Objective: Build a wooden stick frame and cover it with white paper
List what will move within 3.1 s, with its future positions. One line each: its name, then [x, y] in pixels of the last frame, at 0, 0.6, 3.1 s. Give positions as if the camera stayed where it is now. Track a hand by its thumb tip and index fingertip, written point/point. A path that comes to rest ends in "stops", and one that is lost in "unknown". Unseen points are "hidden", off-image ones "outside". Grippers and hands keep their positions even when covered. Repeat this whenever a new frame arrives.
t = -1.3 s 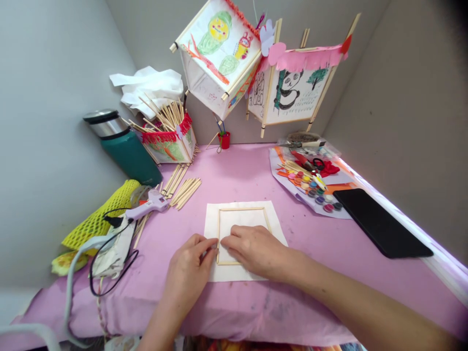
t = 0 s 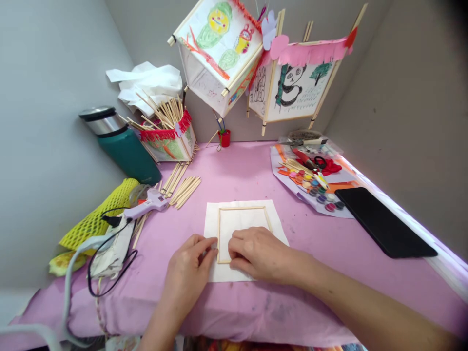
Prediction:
left hand: [213, 248]/[218, 242] [213, 248]/[220, 241] [76, 267]/[50, 262]

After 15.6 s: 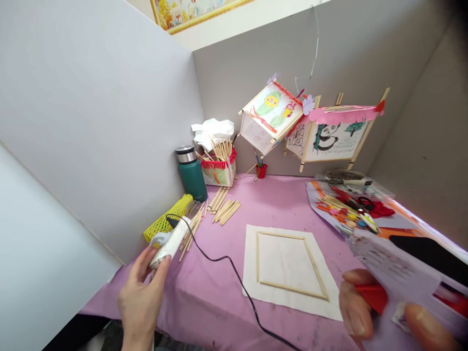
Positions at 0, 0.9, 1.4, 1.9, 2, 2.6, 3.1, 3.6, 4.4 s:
lavender hot glue gun: hidden hidden [361, 227] [309, 200] [304, 212] [291, 232] [284, 237] [295, 232] [281, 238]
white power strip: [171, 244] [179, 238] [176, 241] stops
left hand: [165, 257]/[151, 247] [186, 254]/[177, 241] [246, 251]/[250, 241] [249, 226]/[251, 225] [252, 235]/[255, 238] [251, 255]/[256, 256] [254, 254]/[258, 255] stops

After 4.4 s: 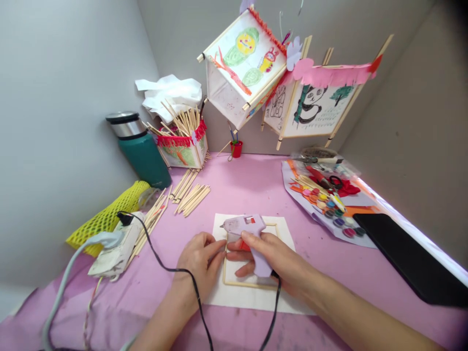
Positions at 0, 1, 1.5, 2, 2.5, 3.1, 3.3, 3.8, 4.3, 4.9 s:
lavender hot glue gun: [249, 234] [248, 234] [258, 227] [251, 224] [250, 225] [250, 224] [251, 224] [251, 224] [251, 225] [265, 261]
right hand: [240, 232]/[233, 246] [238, 233]/[229, 244] [244, 226]/[246, 241] [238, 225]/[243, 241] [239, 225]/[243, 244] [239, 226]/[244, 248] [240, 226]/[244, 249] [241, 226]/[245, 248] [241, 227]/[246, 246] [252, 264]/[264, 288]

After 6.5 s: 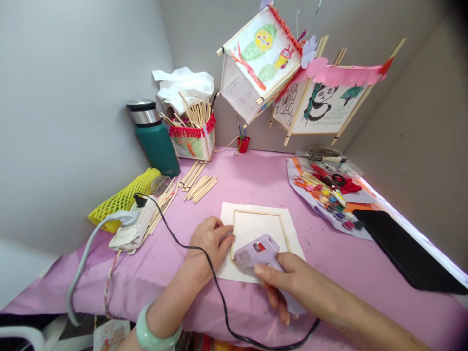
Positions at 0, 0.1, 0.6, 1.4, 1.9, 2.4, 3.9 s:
lavender hot glue gun: [264, 258] [265, 258] [275, 233] [229, 170] [236, 171] stops
right hand: [252, 264]/[269, 292] [253, 265]/[269, 290] [264, 228]/[267, 258] [230, 156]/[226, 165] [259, 210]/[254, 211] [257, 210]/[253, 214] [256, 215]/[253, 214]

